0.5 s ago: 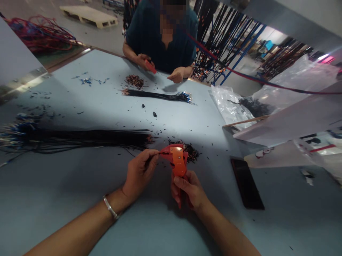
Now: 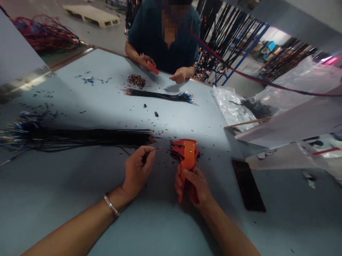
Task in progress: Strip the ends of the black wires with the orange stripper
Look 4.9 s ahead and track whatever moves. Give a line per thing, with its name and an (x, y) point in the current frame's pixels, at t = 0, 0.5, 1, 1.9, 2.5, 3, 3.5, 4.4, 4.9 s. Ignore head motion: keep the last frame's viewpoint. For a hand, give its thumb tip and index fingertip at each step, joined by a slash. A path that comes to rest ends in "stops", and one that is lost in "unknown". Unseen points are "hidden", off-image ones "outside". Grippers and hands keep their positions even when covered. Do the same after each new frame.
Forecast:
orange wire stripper: (188, 163) (182, 166) (169, 176) (170, 170) (172, 168) (181, 165) (179, 168) stops
single black wire: (145, 156) (149, 158) (148, 163) (150, 166) (152, 165) (150, 158) (150, 157) (152, 160) (151, 160)
left hand: (153, 152)/(155, 153) (158, 155)/(159, 158) (164, 164)/(162, 164) (171, 168)/(169, 169) (167, 164)/(169, 163) (158, 155)/(160, 155) (156, 154)/(159, 156) (158, 156)/(162, 158) (159, 156)/(161, 160)
right hand: (183, 170)/(178, 174) (175, 183)/(170, 176) (173, 181)/(171, 165) (176, 175)/(173, 167) (178, 174)/(175, 172) (177, 181)/(171, 175) (177, 186)/(168, 179) (176, 187)/(169, 181) (175, 184)/(173, 187)

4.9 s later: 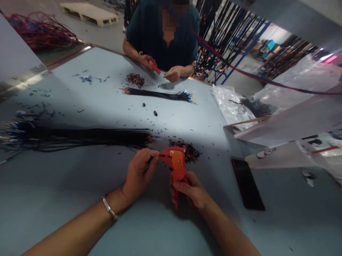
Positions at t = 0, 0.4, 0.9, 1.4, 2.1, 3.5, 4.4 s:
orange wire stripper: (178, 169) (178, 168) (179, 167) (182, 165) (182, 164) (170, 168) (180, 164)
single black wire: (150, 160) (149, 160) (150, 160) (149, 158) (148, 158) (150, 166) (135, 152)
left hand: (158, 156)/(160, 159) (158, 157)/(160, 159) (158, 156)/(161, 158) (155, 154)/(158, 157) (157, 155)/(159, 157) (171, 169)/(169, 168) (143, 147)/(146, 145)
right hand: (174, 184)/(172, 186) (173, 183)/(175, 188) (173, 181)/(176, 187) (179, 175)/(179, 181) (177, 179)/(171, 174) (177, 176)/(174, 171) (176, 182)/(173, 173)

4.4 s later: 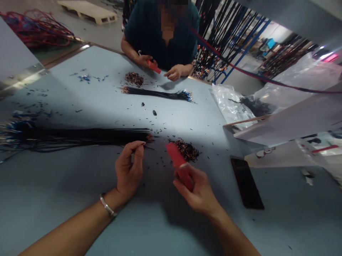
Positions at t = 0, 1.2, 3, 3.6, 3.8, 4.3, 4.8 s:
orange wire stripper: (180, 164) (165, 183) (173, 176) (189, 188) (187, 199) (189, 169) (188, 163)
single black wire: (134, 152) (135, 150) (139, 150) (144, 153) (148, 157) (158, 161) (159, 158)
left hand: (141, 147)/(145, 145) (143, 145)/(145, 143) (146, 148)/(150, 146) (150, 149)/(154, 149) (154, 152)/(159, 152) (163, 158)/(168, 158) (162, 158)/(168, 158)
right hand: (175, 182)/(172, 173) (183, 172)/(172, 164) (175, 190)/(166, 172) (170, 195)/(162, 183) (169, 200)/(160, 189) (170, 183)/(166, 177) (172, 181)/(167, 171)

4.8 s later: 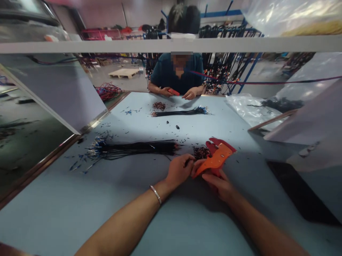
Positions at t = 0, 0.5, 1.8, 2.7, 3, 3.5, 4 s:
orange wire stripper: (215, 159) (216, 157) (211, 156) (207, 157) (214, 158) (207, 163) (206, 167)
single black wire: (188, 162) (180, 157) (189, 171) (178, 154) (179, 153) (180, 154) (180, 156)
left hand: (191, 161)/(196, 162) (188, 155)/(189, 155) (194, 167)/(194, 171) (185, 151)/(185, 153) (186, 151)/(186, 151) (186, 152)/(187, 153) (186, 154)/(188, 154)
right hand: (202, 175)/(197, 168) (206, 168)/(201, 161) (203, 167)/(203, 162) (206, 166)/(206, 154) (208, 171)/(201, 166) (210, 179)/(198, 173) (210, 188)/(197, 178)

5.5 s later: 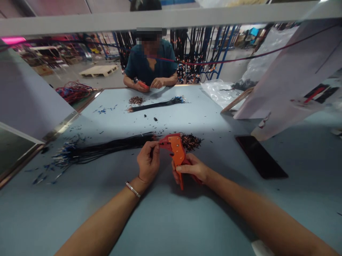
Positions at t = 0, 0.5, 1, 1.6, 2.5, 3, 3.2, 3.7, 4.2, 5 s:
orange wire stripper: (178, 153) (178, 153) (177, 153) (184, 145) (180, 147) (169, 157) (169, 156) (172, 152) (173, 152) (175, 148)
single black wire: (152, 150) (152, 151) (152, 150) (150, 146) (155, 149) (153, 155) (152, 158) (155, 156) (156, 155) (157, 149)
right hand: (176, 169)/(175, 170) (174, 167)/(176, 172) (171, 166)/(177, 171) (180, 155)/(176, 156) (176, 162)/(175, 159) (176, 163)/(174, 152) (177, 162)/(174, 150) (178, 159)/(176, 149) (180, 157)/(179, 150) (182, 154)/(181, 144)

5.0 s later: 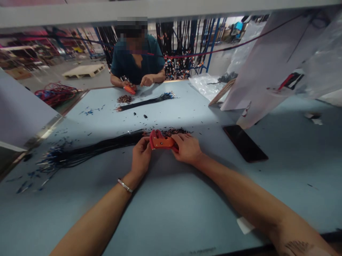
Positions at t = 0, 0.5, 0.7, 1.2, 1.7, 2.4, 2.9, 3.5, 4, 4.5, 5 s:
orange wire stripper: (165, 143) (190, 122) (192, 121) (189, 122) (191, 122) (191, 122) (189, 122) (189, 119) (203, 121) (213, 122) (216, 121)
single black wire: (146, 146) (151, 146) (156, 153) (100, 197) (103, 198) (101, 200) (95, 200) (93, 199) (143, 154) (143, 151) (145, 149)
left hand: (155, 142)/(156, 141) (157, 143)/(159, 144) (163, 155)/(166, 157) (116, 195)/(118, 192) (116, 193)/(117, 189) (114, 195)/(116, 191) (111, 195)/(113, 191) (112, 192)/(116, 190) (153, 147)/(155, 147) (154, 146)/(157, 147) (155, 145)/(157, 147)
right hand: (173, 148)/(171, 139) (182, 130)/(184, 129) (184, 129)/(185, 128) (183, 132)/(185, 129) (185, 132)/(186, 129) (184, 133)/(185, 130) (183, 132)/(183, 131) (183, 128)/(183, 124) (194, 124)/(195, 123) (204, 121)/(207, 121) (206, 121)/(208, 121)

